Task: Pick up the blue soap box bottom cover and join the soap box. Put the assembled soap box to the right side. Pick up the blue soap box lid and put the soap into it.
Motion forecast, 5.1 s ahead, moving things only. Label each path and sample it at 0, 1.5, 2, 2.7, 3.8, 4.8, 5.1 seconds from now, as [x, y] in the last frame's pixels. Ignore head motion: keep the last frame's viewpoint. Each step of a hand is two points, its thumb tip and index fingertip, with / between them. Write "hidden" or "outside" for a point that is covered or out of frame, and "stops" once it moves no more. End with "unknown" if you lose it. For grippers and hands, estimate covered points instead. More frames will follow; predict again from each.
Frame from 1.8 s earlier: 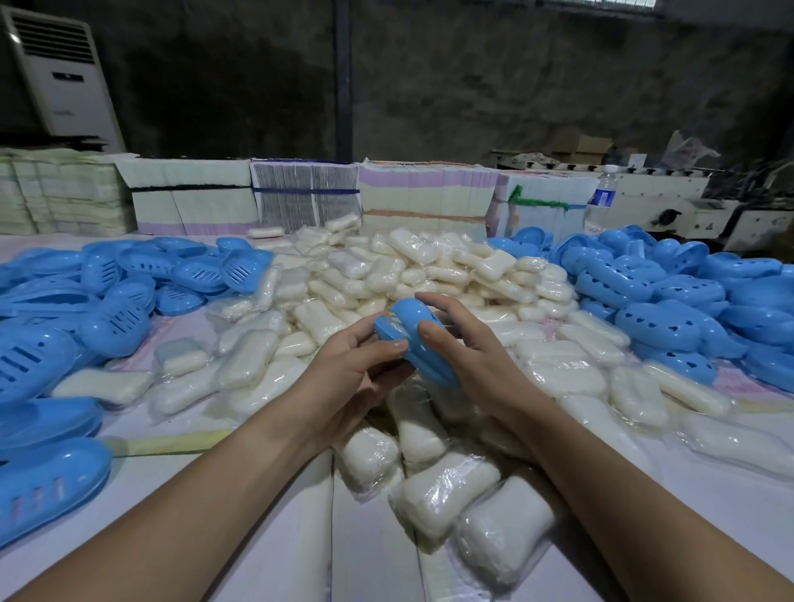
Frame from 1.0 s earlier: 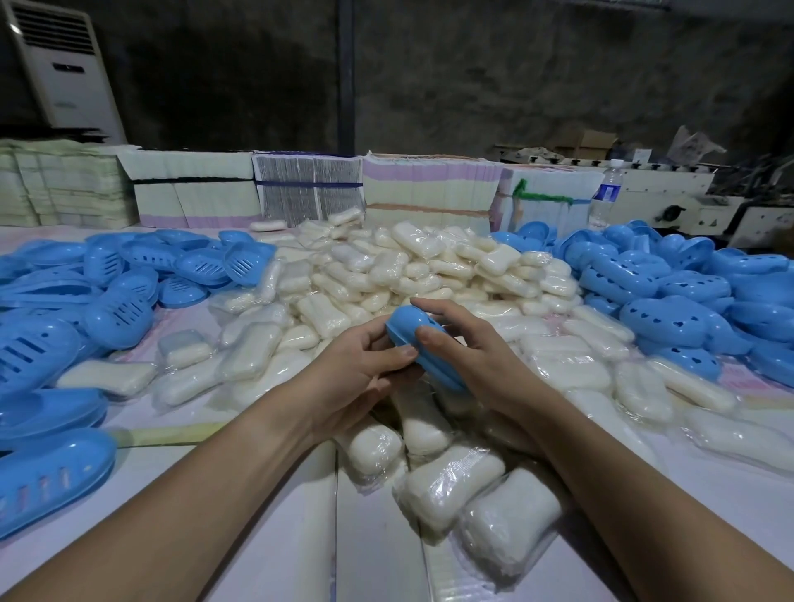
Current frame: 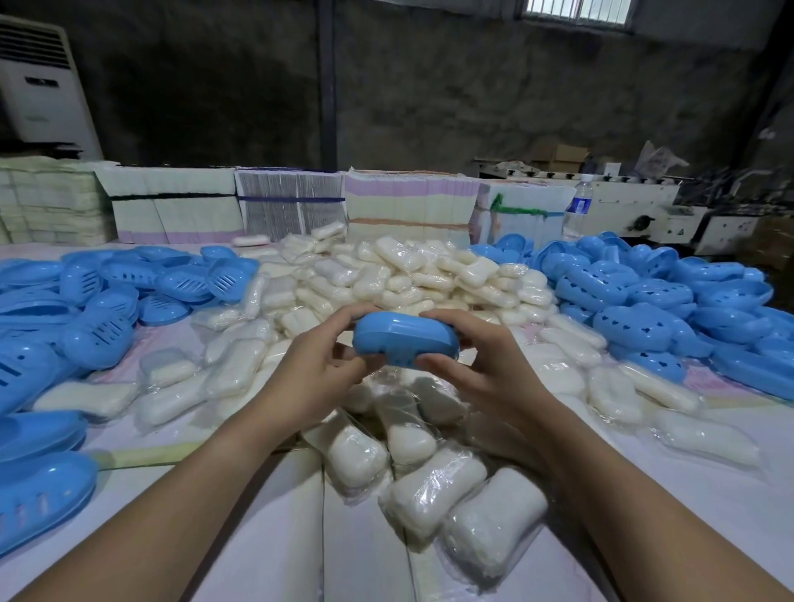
blue soap box cover with heart holes: [406, 331] hidden hidden outside hidden hidden hidden
blue slotted soap box tray: [404, 353] hidden hidden outside hidden hidden hidden
blue slotted soap box tray: [112, 304] hidden hidden hidden [131, 315] [256, 289] [375, 365]

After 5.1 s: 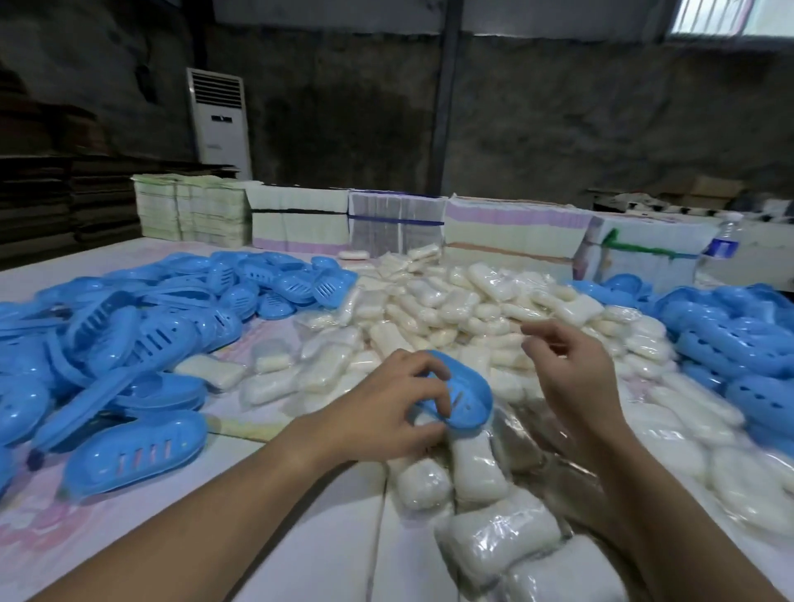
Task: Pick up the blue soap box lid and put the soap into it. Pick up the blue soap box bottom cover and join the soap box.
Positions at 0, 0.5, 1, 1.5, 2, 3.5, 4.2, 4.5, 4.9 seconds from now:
blue slotted soap box tray: [452, 390] [452, 412] [441, 411] [443, 408] [443, 407] [448, 416] [450, 413] stops
wrapped white soap bar: hidden [465, 364] [465, 364] [462, 358] [454, 397] [446, 405] stops
blue soap box cover with heart holes: [767, 402] [767, 402] [767, 402] [767, 402] [767, 402] [767, 402] [767, 402] [784, 402] [742, 360]
left hand: [439, 422]/[443, 412] [441, 424]/[454, 416] [442, 429]/[448, 411] [444, 437]/[445, 372] [450, 432]/[432, 363] [448, 433]/[428, 389] [448, 437]/[433, 399] [446, 443]/[437, 393] [449, 448]/[440, 387]
right hand: [528, 342]/[517, 328] [465, 376]/[474, 345] [461, 375]/[466, 337] [468, 376]/[472, 342] [469, 414]/[448, 396] [488, 415]/[478, 399] [683, 364]/[686, 328] [767, 417]/outside [723, 375]/[773, 351]

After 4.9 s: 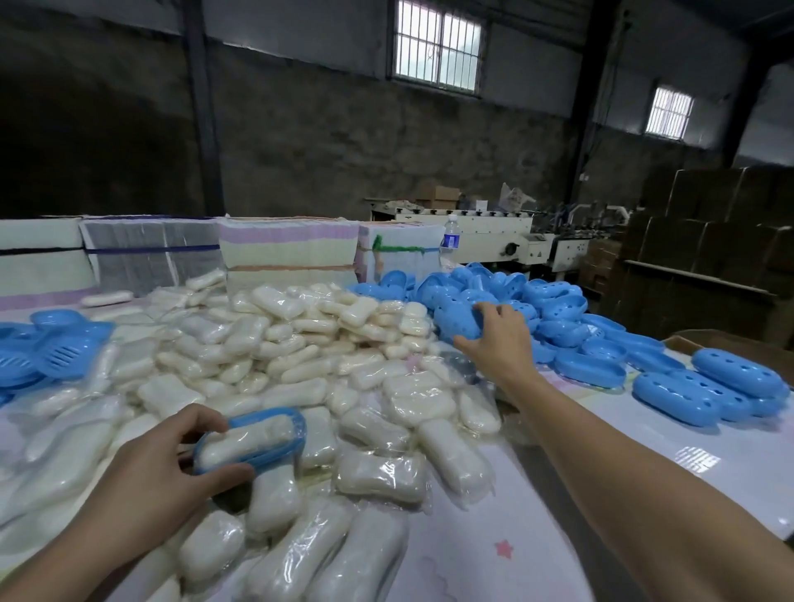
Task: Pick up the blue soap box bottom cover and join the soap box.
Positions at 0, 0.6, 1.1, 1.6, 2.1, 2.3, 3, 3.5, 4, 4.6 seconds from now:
blue slotted soap box tray: [251, 447] [241, 457] [243, 442] [238, 424] [236, 428] [238, 429] [249, 437] [263, 439] [268, 446] [264, 428]
wrapped white soap bar: [246, 441] [212, 447] [227, 430] hidden hidden hidden hidden hidden hidden hidden
blue soap box cover with heart holes: [462, 323] [252, 413] [252, 420] [241, 413] [233, 418] [234, 420] [236, 420] [244, 421] [250, 430] [242, 414]
left hand: [252, 486]/[233, 427] [239, 481]/[221, 403] [243, 474]/[224, 396] [228, 410]/[243, 388] [223, 409]/[244, 387] [222, 410]/[240, 388] [255, 433]/[245, 373] [253, 471]/[224, 419] [243, 475]/[246, 415] [240, 451]/[238, 398]
right hand: [454, 336]/[475, 312] [279, 432]/[265, 382] [282, 435]/[265, 383] [268, 421]/[261, 374] [264, 424]/[246, 380] [264, 427]/[245, 382] [262, 427]/[230, 391] [260, 459]/[249, 391] [272, 458]/[255, 399] [267, 441]/[255, 387]

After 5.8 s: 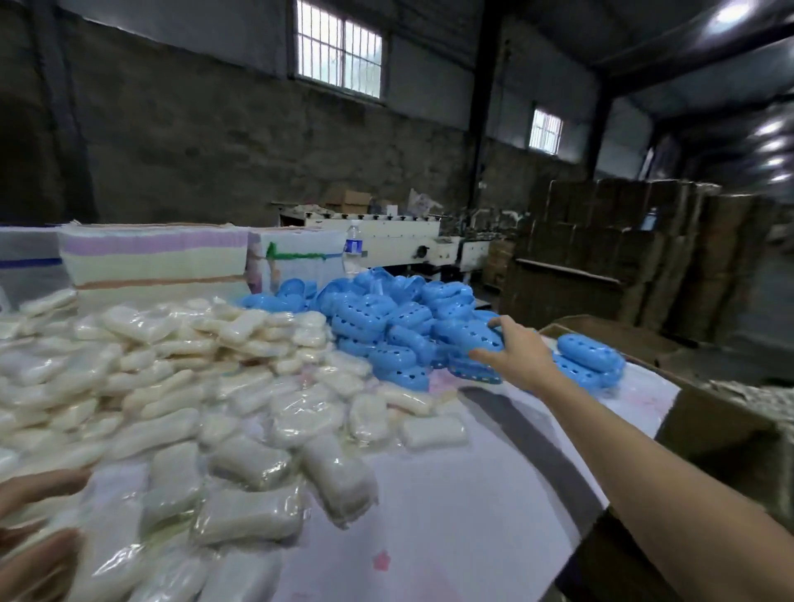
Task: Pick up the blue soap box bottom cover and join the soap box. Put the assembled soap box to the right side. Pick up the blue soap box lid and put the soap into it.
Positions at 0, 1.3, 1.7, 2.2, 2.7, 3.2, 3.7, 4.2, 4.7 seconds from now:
wrapped white soap bar: hidden hidden hidden hidden hidden hidden [100, 449] [100, 449] [120, 451]

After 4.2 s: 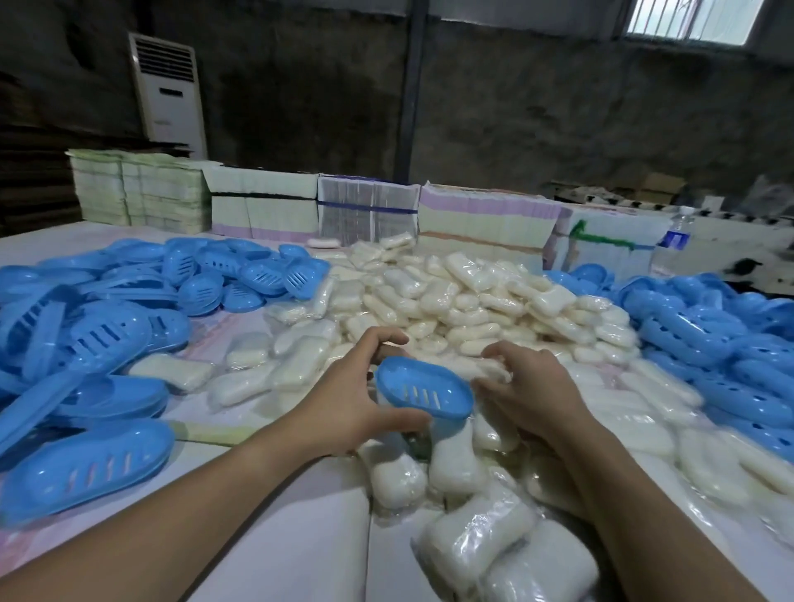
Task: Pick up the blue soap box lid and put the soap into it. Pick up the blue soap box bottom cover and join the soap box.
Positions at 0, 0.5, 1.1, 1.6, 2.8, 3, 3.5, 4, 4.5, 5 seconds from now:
blue slotted soap box tray: [424, 389] [426, 399] [423, 403] [427, 400] [440, 409] [442, 406] [458, 410] [448, 410] [449, 404] [451, 412]
wrapped white soap bar: [479, 370] [488, 377] [427, 397] [429, 391] [439, 398] [441, 397] [456, 402] [436, 395] hidden hidden
blue soap box cover with heart holes: [747, 400] [747, 400] [747, 400] [747, 400] [747, 400] [748, 386] [737, 370] [465, 371] [452, 381] [450, 388]
left hand: [430, 425]/[414, 346] [434, 438]/[421, 352] [429, 440]/[415, 353] [429, 422]/[417, 354] [427, 432]/[425, 366] [426, 440]/[425, 372] [425, 442]/[427, 365] [436, 436]/[421, 342] [444, 428]/[428, 343] [449, 400]/[435, 365]
right hand: [475, 378]/[485, 352] [494, 393]/[496, 362] [443, 417]/[435, 385] [476, 391]/[468, 355] [609, 345]/[608, 317] [718, 393]/[743, 370] [704, 369]/[740, 355] [471, 398]/[472, 353] [466, 406]/[457, 357] [461, 433]/[445, 359]

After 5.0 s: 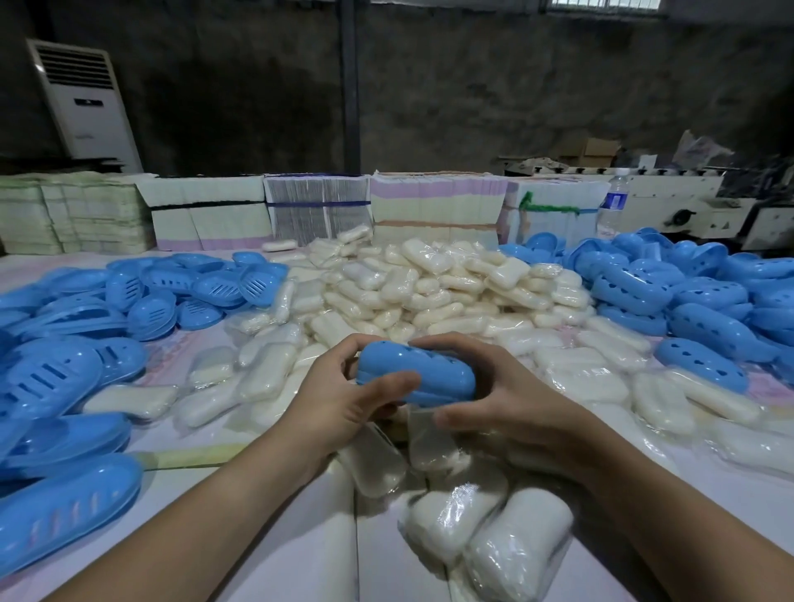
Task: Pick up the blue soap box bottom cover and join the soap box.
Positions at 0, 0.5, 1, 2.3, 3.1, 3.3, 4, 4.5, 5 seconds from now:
blue slotted soap box tray: [412, 396] [427, 379] [429, 382] [422, 367] [421, 362] [425, 368] [417, 367] stops
blue soap box cover with heart holes: [416, 372] [427, 355] [427, 358] [420, 344] [421, 340] [426, 342] [415, 343] stops
left hand: [415, 384]/[400, 352] [399, 383]/[412, 327] [413, 401]/[414, 350] [404, 355]/[407, 330] [399, 343]/[423, 335] [403, 346]/[425, 336] [389, 338]/[421, 332] [380, 338]/[413, 338] [393, 371]/[394, 326]
right hand: [431, 414]/[409, 345] [440, 400]/[419, 339] [436, 398]/[426, 352] [423, 385]/[430, 329] [428, 358]/[418, 316] [431, 354]/[422, 316] [430, 358]/[415, 316] [424, 395]/[422, 318] [435, 378]/[424, 329]

